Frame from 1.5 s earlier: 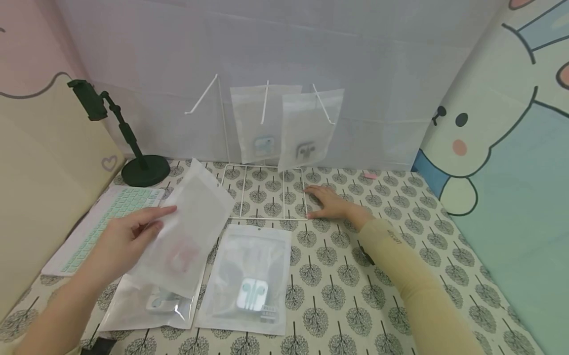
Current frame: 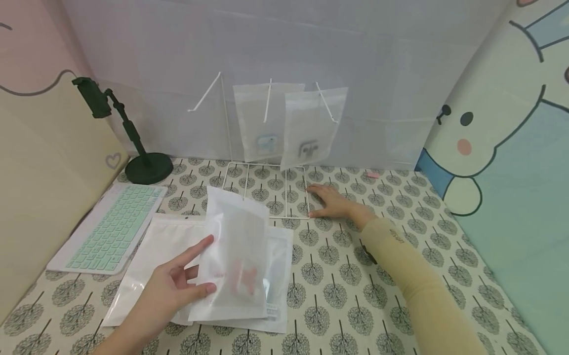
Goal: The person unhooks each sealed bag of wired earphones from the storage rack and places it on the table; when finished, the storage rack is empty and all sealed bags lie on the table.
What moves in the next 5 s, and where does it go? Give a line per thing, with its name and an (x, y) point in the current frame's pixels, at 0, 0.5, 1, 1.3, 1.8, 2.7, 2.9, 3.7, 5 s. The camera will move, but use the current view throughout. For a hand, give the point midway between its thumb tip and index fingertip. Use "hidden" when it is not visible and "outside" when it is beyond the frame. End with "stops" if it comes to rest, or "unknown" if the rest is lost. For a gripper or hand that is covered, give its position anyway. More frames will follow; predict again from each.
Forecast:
sealed bag of pink earphones: (235, 258) (247, 272) (262, 278) (274, 280) (297, 279) (327, 279) stops
left hand: (214, 262) (223, 274) (239, 277) (249, 276) (273, 275) (303, 276) (303, 279) (294, 290) (234, 200)

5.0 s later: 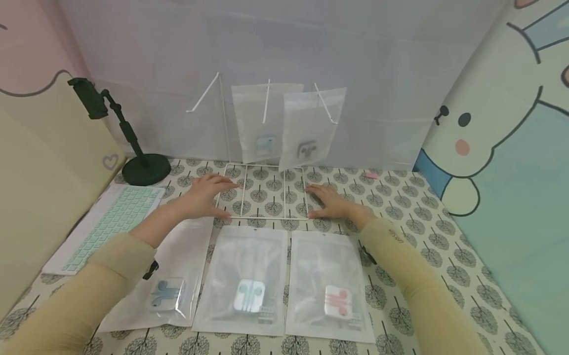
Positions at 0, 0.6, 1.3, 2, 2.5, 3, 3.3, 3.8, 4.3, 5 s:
left hand: (232, 201) (219, 197) stops

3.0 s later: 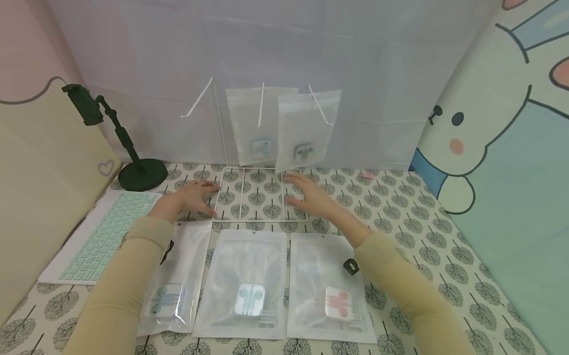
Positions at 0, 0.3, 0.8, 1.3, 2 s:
right hand: (282, 188) (266, 170) (261, 152) (278, 142) (287, 136)

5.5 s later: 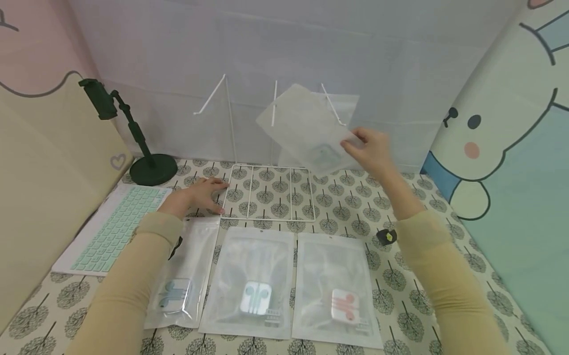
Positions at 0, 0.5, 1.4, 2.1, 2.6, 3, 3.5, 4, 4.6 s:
sealed bag of light blue earphones: (307, 129) (312, 132) (311, 136) (312, 148) (316, 154) (325, 153) (357, 158) (411, 181) (436, 237)
right hand: (343, 141) (349, 139) (347, 146) (355, 153) (360, 158) (372, 158) (410, 167) (462, 200) (489, 253)

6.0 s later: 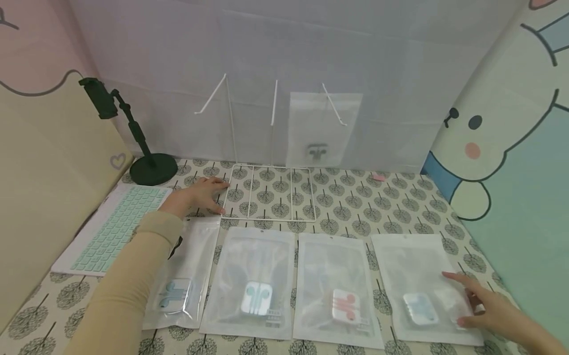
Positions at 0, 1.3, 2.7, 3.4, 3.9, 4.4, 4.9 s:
sealed bag of black earphones: (323, 129) (323, 129) (323, 129) (334, 140) (343, 145) (352, 153) (360, 162)
right hand: (445, 294) (391, 160) (337, 145) (345, 147) (358, 147) (370, 153) (380, 162)

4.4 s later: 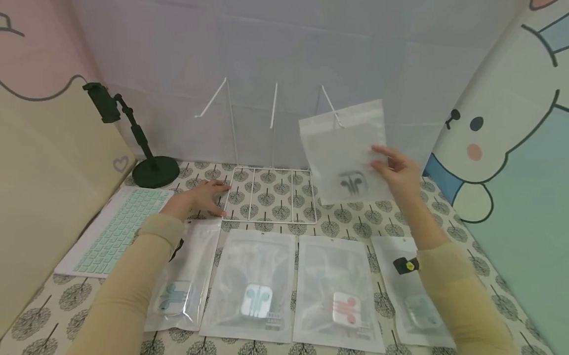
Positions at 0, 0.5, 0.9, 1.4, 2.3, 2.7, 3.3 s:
sealed bag of black earphones: (347, 154) (352, 163) (357, 168) (380, 163) (373, 184) (364, 189) (357, 194)
right hand: (370, 155) (380, 163) (388, 168) (409, 163) (394, 174) (381, 181) (372, 186)

